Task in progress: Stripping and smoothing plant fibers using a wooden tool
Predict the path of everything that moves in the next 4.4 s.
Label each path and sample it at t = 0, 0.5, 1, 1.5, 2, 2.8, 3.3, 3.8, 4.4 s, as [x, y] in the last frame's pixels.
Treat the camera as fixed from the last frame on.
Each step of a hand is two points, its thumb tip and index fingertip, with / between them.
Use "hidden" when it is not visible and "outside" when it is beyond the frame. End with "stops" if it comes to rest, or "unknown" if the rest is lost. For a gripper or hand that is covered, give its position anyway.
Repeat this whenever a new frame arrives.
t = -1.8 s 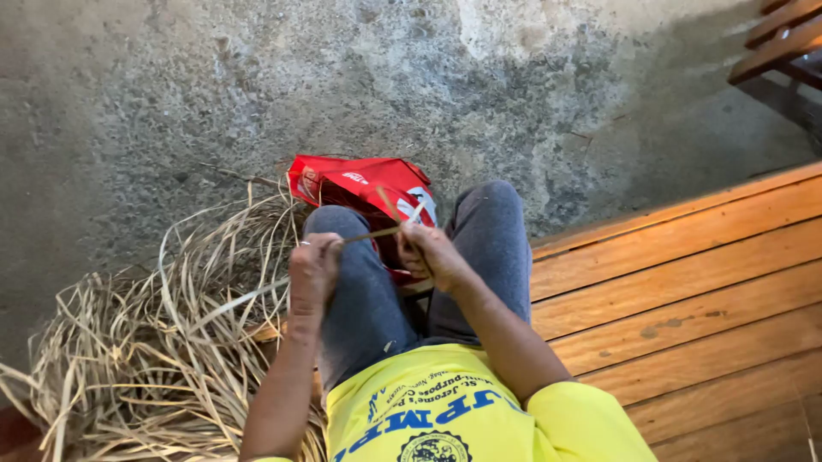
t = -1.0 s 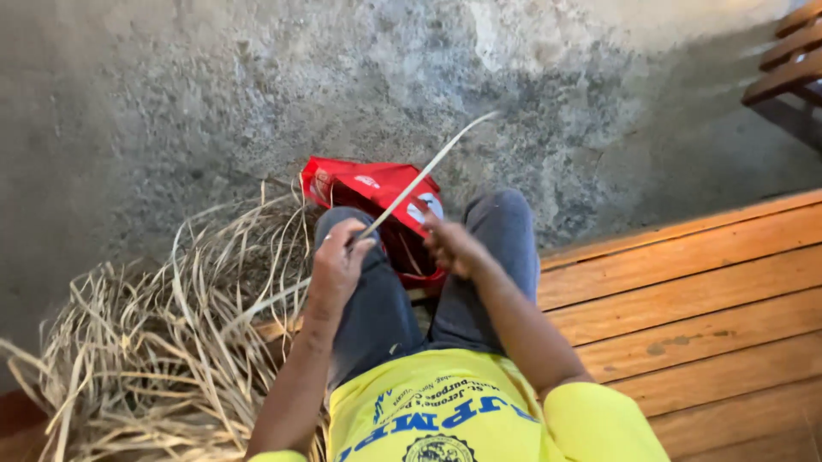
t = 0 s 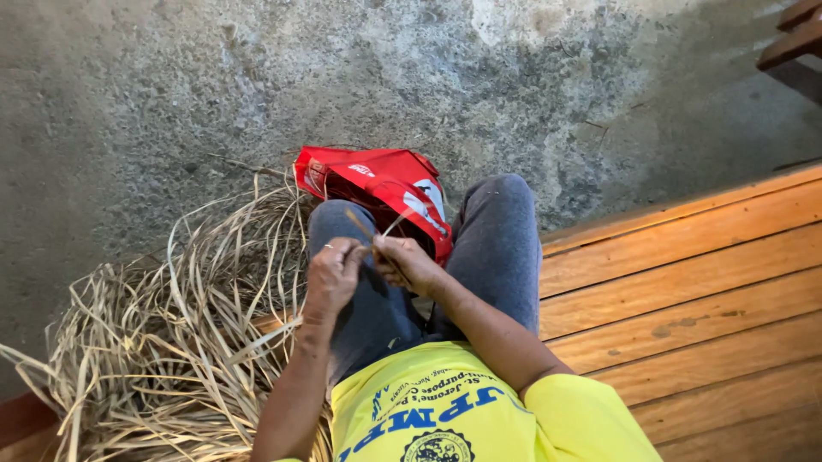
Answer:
flat wooden scraping tool: [376, 244] [434, 212] [585, 150] [537, 153] [465, 170] [445, 174] [403, 227] [545, 152] [391, 217]
dried plant fiber strip: [360, 249] [356, 226] [439, 190] [308, 138] [421, 229] [413, 196] [408, 197] [456, 198] [434, 206]
left hand: [362, 249]/[362, 253] [288, 242]/[284, 247] [238, 252]/[235, 255] [189, 224]/[200, 228] [415, 248]/[411, 245] [403, 229]/[402, 225] [400, 232]/[401, 230] [357, 247]/[359, 244] [395, 241]/[395, 240]
right hand: [377, 239]/[380, 256] [435, 202]/[430, 225] [603, 128]/[580, 152] [518, 164]/[525, 161] [458, 186]/[475, 169] [442, 192]/[458, 173] [410, 232]/[403, 231] [542, 159]/[537, 168] [404, 237]/[402, 233]

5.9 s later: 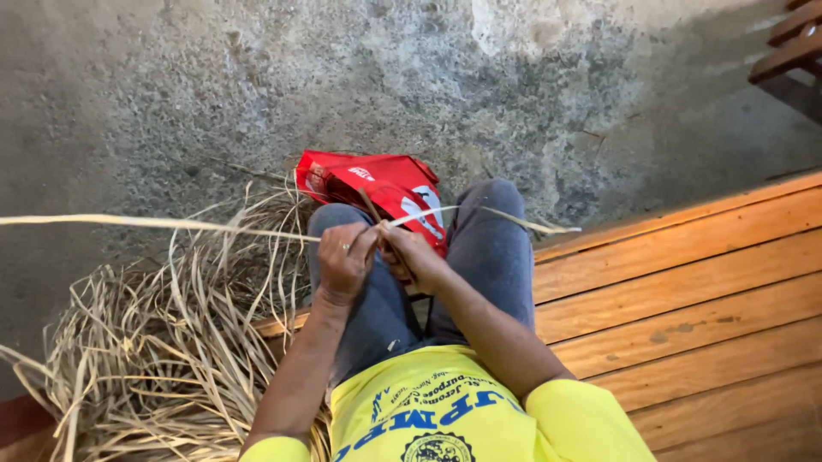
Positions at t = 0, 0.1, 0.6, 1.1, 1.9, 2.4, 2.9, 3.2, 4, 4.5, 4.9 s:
flat wooden scraping tool: [383, 228] [378, 224] [417, 223] [539, 159] [632, 236] [564, 326] [535, 303] [488, 241] [500, 221] [406, 240] [425, 258]
dried plant fiber strip: [315, 239] [313, 240] [327, 234] [363, 193] [416, 133] [753, 326] [710, 340] stops
dried plant fiber strip: hidden hidden hidden hidden hidden hidden hidden [303, 215] [425, 249] [406, 262] [397, 262]
left hand: [379, 230]/[378, 231] [379, 236]/[378, 232] [301, 241]/[301, 244] [56, 346]/[76, 335] [280, 199]/[275, 192] [172, 186]/[179, 189] [176, 174]/[182, 171] [368, 220]/[373, 215] [414, 253]/[415, 253] [411, 265]/[404, 262] [370, 263]/[365, 267]
right hand: [386, 222]/[386, 244] [383, 226]/[386, 247] [418, 213]/[411, 233] [548, 155]/[526, 174] [642, 255]/[633, 242] [593, 308]/[582, 317] [531, 298]/[529, 300] [493, 258]/[483, 252] [482, 231]/[479, 223] [414, 257]/[409, 261] [425, 255]/[421, 257]

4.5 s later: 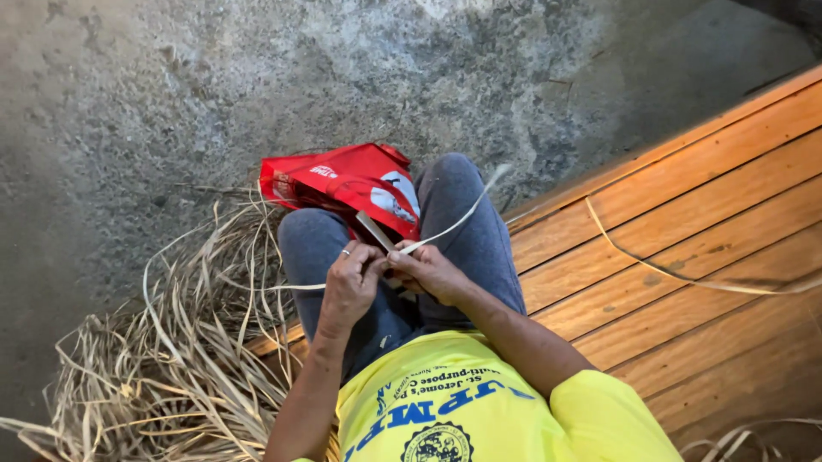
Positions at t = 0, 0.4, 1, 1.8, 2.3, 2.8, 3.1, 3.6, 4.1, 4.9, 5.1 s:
flat wooden scraping tool: [383, 239] [403, 254] [441, 253] [369, 225] [381, 235] [443, 240] [416, 190] [356, 216] [365, 277] [335, 205] [334, 226]
dried plant fiber strip: [385, 261] [376, 262] [347, 264] [366, 245] [364, 254] [344, 249] [367, 214] [332, 191] [303, 181] [323, 178] [300, 181]
left hand: [389, 263]/[383, 261] [350, 268]/[346, 272] [226, 273]/[226, 278] [368, 252]/[363, 249] [357, 257]/[354, 260] [233, 251]/[232, 260] [255, 220]/[234, 218] [346, 200]/[359, 193] [314, 170]/[325, 178] [357, 192]/[349, 183] [338, 190]/[347, 191]
right hand: [392, 254]/[390, 259] [402, 250]/[399, 252] [448, 255]/[439, 256] [376, 237]/[378, 246] [389, 246]/[386, 248] [444, 237]/[433, 250] [414, 208]/[413, 209] [359, 237]/[365, 235] [370, 291]/[382, 295] [344, 235]/[352, 205] [339, 240]/[356, 232]

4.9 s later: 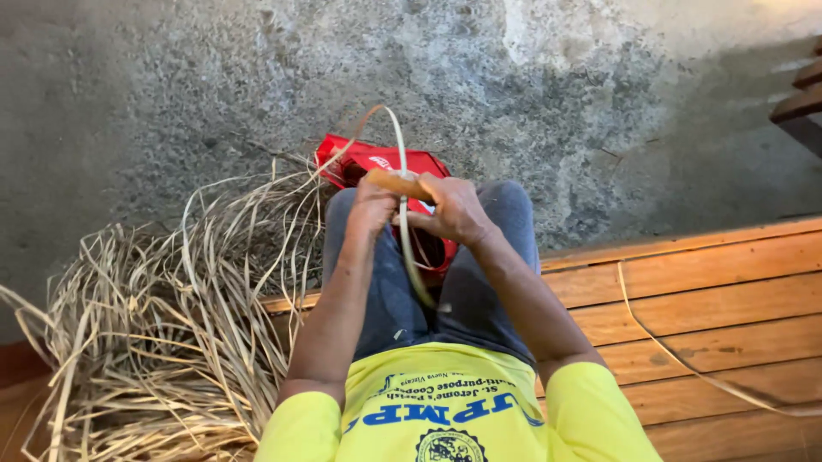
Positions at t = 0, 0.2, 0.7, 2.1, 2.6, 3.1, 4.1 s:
flat wooden scraping tool: [405, 189] [396, 208] [409, 312] [741, 334] outside [643, 405] [300, 290]
dried plant fiber strip: [402, 160] [384, 155] [343, 174] [642, 259] [790, 392] [685, 346] [685, 346]
left hand: [412, 186]/[407, 175] [400, 178]/[406, 182] [348, 172]/[356, 175] [392, 210]/[395, 205] [519, 257]/[521, 255] [268, 225]/[270, 215] [286, 323]/[286, 321]
right hand: [403, 218]/[419, 194] [397, 221]/[413, 219] [413, 330]/[441, 322] [778, 307]/[760, 312] outside [667, 396]/[680, 395] [299, 315]/[296, 312]

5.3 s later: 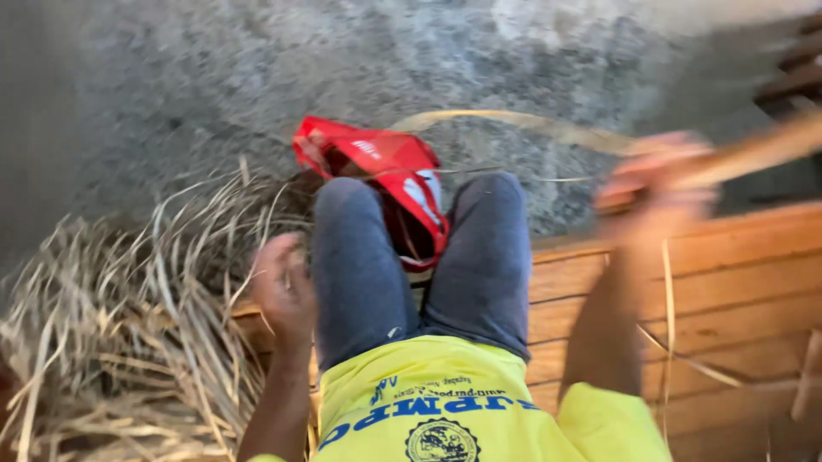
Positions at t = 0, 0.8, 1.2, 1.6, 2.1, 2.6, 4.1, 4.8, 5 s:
flat wooden scraping tool: [636, 195] [765, 189] [468, 215] [420, 195] [407, 207] [406, 223] [429, 212] [417, 222] [415, 227]
dried plant fiber strip: [539, 124] [565, 152] [418, 176] [416, 214] [431, 220] [418, 242] [400, 226] [437, 241] [417, 256]
left hand: [300, 261]/[293, 243] [251, 199]/[252, 194] [398, 194]/[400, 189] [401, 218]/[415, 213] [413, 241]/[413, 234] [398, 257]/[398, 254] [388, 257]/[386, 252] [428, 254]/[426, 257] [414, 263]/[410, 268]
right hand: [676, 158]/[647, 173] outside/[804, 154] [477, 233]/[471, 229] [425, 203]/[421, 221] [414, 232]/[408, 220] [415, 242]/[403, 234] [432, 240]/[430, 209] [429, 247]/[425, 232] [427, 244]/[419, 236]

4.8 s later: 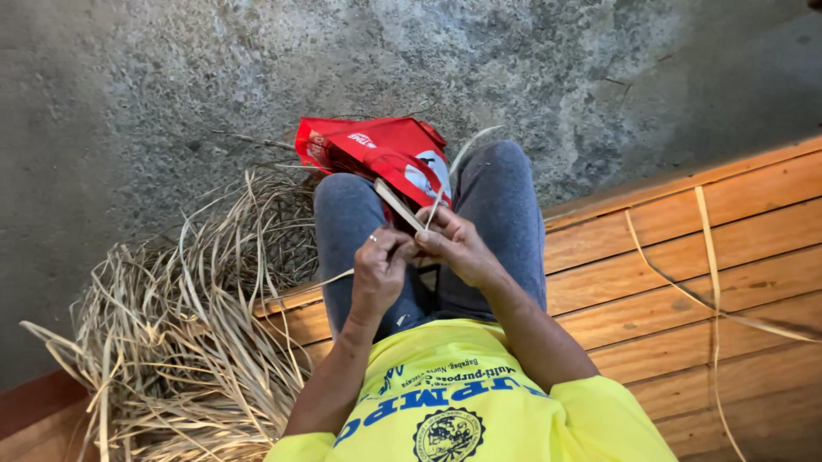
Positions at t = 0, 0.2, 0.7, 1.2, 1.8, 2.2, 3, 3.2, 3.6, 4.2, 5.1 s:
flat wooden scraping tool: [405, 213] [405, 218] [420, 215] [497, 157] [402, 204] [422, 206] [505, 193] [536, 193] [689, 161] [497, 197] [413, 187]
dried plant fiber strip: [426, 228] [409, 247] [398, 255] [421, 228] [419, 221] [416, 225] [401, 205] [406, 202] [427, 182] [343, 34] [405, 208]
left hand: [417, 244]/[417, 247] [405, 255]/[402, 261] [369, 279]/[366, 286] [339, 282]/[337, 290] [416, 232]/[416, 232] [400, 233]/[399, 233] [288, 216]/[288, 218] [259, 211]/[259, 213] [155, 208]/[156, 200] [217, 147]/[228, 151] [384, 209]/[386, 210]
right hand: [420, 236]/[416, 221] [418, 234]/[412, 226] [428, 222]/[421, 212] [504, 168]/[491, 151] [417, 226]/[416, 230] [434, 224]/[432, 233] [512, 194]/[496, 211] [544, 193]/[526, 208] [690, 177]/[668, 190] [529, 210]/[510, 214] [428, 211]/[421, 211]

